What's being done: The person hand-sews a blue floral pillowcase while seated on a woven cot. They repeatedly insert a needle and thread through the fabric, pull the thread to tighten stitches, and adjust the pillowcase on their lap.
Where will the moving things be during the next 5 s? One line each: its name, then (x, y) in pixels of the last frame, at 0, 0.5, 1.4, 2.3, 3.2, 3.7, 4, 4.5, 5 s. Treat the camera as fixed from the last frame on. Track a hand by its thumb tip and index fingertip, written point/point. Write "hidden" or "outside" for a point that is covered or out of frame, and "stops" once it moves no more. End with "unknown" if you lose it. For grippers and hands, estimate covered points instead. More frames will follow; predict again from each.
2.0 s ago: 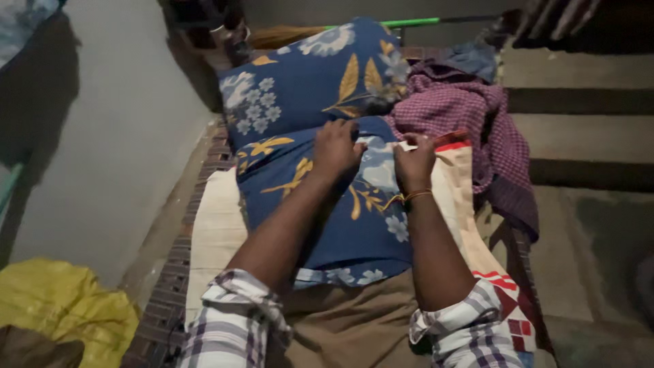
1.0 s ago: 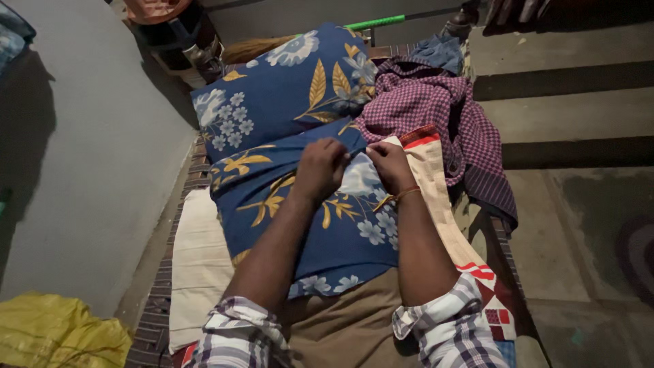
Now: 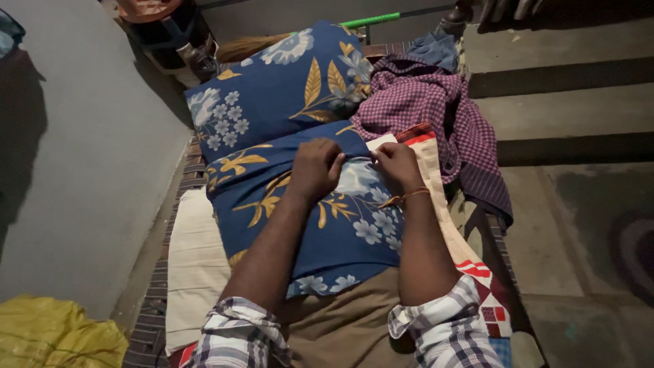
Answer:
blue floral pillowcase: (310, 213) (309, 210) (299, 213) (297, 216) (304, 211) (304, 207) (301, 215) (292, 217) (287, 212)
brown pillow: (340, 322) (343, 321) (321, 321) (323, 324) (345, 322) (348, 319) (331, 329) (291, 333) (289, 337)
left hand: (343, 158)/(337, 156) (344, 162)/(335, 159) (274, 174)/(270, 169) (280, 177)/(275, 181) (349, 187)/(347, 178) (353, 185)/(345, 182) (299, 182)/(295, 177) (217, 207)/(214, 206) (215, 213)/(216, 212)
right hand: (373, 153)/(378, 154) (369, 161)/(368, 161) (307, 168)/(303, 158) (315, 174)/(315, 171) (376, 177)/(372, 168) (379, 179)/(378, 176) (334, 178)/(328, 165) (238, 215)/(235, 210) (247, 217)/(239, 216)

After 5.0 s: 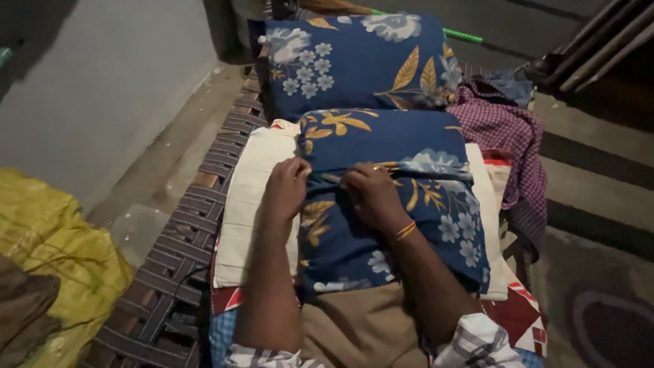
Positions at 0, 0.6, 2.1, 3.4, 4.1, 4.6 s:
blue floral pillowcase: (390, 200) (387, 196) (378, 196) (395, 194) (408, 209) (399, 211)
brown pillow: (360, 323) (362, 322) (371, 326) (413, 334) (438, 354) (433, 356)
left hand: (305, 172)/(305, 171) (295, 189)/(295, 183) (341, 226)/(338, 210) (417, 236)/(413, 228) (477, 274)/(477, 255) (470, 287)/(485, 264)
right hand: (351, 190)/(347, 187) (332, 196)/(325, 185) (385, 215)/(385, 198) (455, 243)/(451, 232) (486, 235)/(485, 218) (473, 252)/(473, 249)

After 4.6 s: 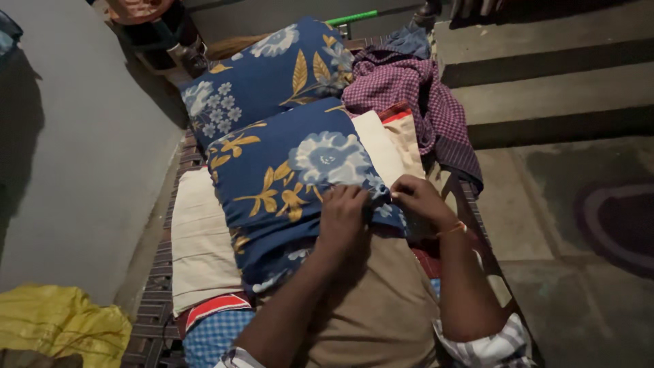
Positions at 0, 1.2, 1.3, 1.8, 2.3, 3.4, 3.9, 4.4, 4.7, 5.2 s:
blue floral pillowcase: (301, 186) (287, 189) (286, 189) (294, 185) (295, 184) (301, 178) (309, 184) (313, 195) (315, 197) (311, 211)
brown pillow: (373, 294) (318, 321) (314, 320) (320, 309) (323, 311) (336, 295) (336, 312) (356, 329) (359, 340) (346, 348)
left hand: (369, 223)/(369, 200) (277, 266)/(272, 267) (267, 269)/(262, 262) (241, 261)/(237, 257) (258, 280)/(255, 272) (231, 243)/(232, 221) (237, 268)/(230, 252) (353, 282)/(348, 264) (354, 302)/(355, 288) (315, 303)/(313, 275)
right hand: (393, 194)/(394, 191) (326, 263)/(318, 260) (314, 263)/(312, 256) (252, 281)/(238, 260) (259, 295)/(252, 287) (389, 214)/(396, 176) (394, 238)/(403, 206) (424, 255)/(414, 246) (430, 279)/(418, 268) (421, 291)/(410, 272)

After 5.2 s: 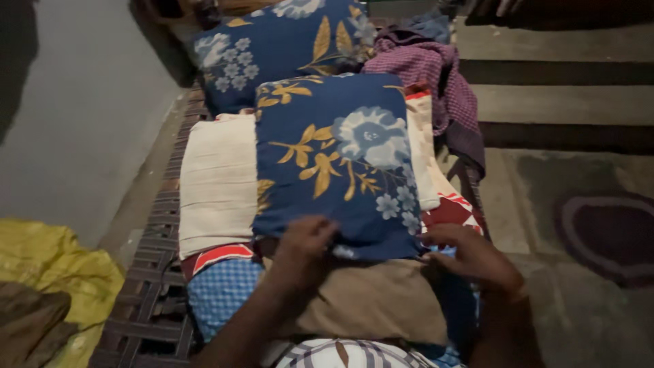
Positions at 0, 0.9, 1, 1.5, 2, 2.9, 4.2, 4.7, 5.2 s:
blue floral pillowcase: (335, 169) (321, 157) (318, 155) (319, 161) (332, 154) (324, 146) (319, 147) stops
brown pillow: (358, 298) (324, 283) (323, 281) (314, 272) (312, 256) (304, 244) (296, 240) (296, 237) (299, 245)
left hand: (332, 255)/(335, 226) (273, 255)/(276, 243) (266, 254)/(272, 239) (236, 110)/(247, 116) (251, 96)/(246, 97) (238, 101)/(239, 104) (242, 109)/(243, 113) (239, 114)/(241, 117) (267, 105)/(265, 105)
right hand: (429, 255)/(421, 237) (315, 231)/(314, 222) (316, 234)/(312, 225) (246, 83)/(248, 80) (263, 100)/(267, 94) (260, 104)/(260, 101) (267, 111)/(266, 110) (264, 110)/(266, 108) (281, 76)/(281, 74)

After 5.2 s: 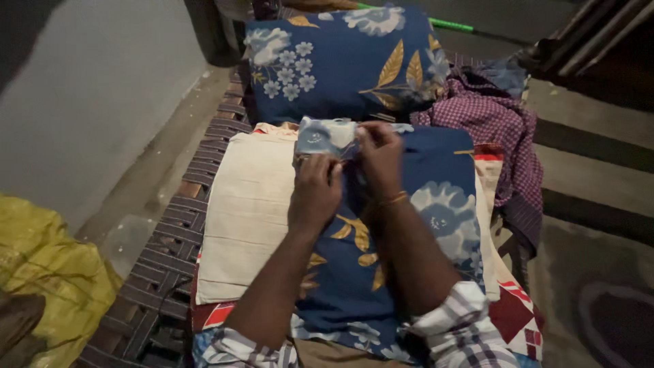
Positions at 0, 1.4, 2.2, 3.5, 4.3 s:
blue floral pillowcase: (388, 235) (382, 238) (387, 250) (382, 247) (404, 251)
brown pillow: (342, 356) outside outside outside outside
left hand: (337, 165)/(332, 163) (378, 166)/(373, 169) (386, 181)/(374, 168) (404, 167)/(395, 165) (496, 195)/(501, 188)
right hand: (358, 130)/(359, 127) (433, 164)/(436, 159) (439, 174)/(436, 170) (452, 178)/(448, 177) (472, 183)/(472, 186)

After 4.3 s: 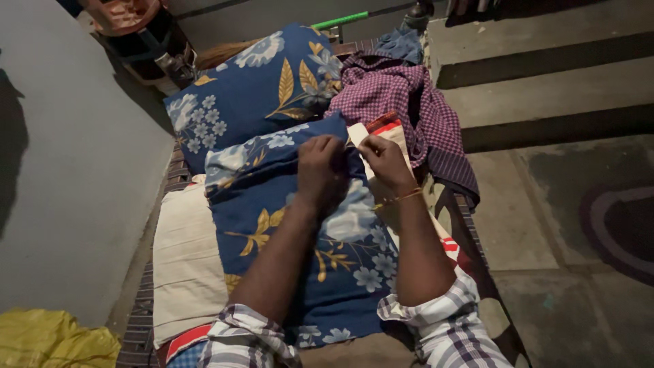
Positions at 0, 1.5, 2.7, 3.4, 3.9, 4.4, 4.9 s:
brown pillow: (353, 354) (365, 348) (361, 352) (361, 352) (360, 350) (352, 346) (356, 343)
left hand: (345, 155)/(343, 148) (345, 166)/(343, 158) (348, 168)/(344, 164) (354, 179)/(350, 173) (360, 193)/(354, 195) (354, 190)/(348, 184) (329, 142)/(319, 139)
right hand: (359, 149)/(362, 152) (364, 131)/(363, 130) (366, 168)/(366, 164) (365, 185)/(363, 182) (363, 143)/(352, 149) (364, 120)/(359, 108) (359, 130)/(346, 128)

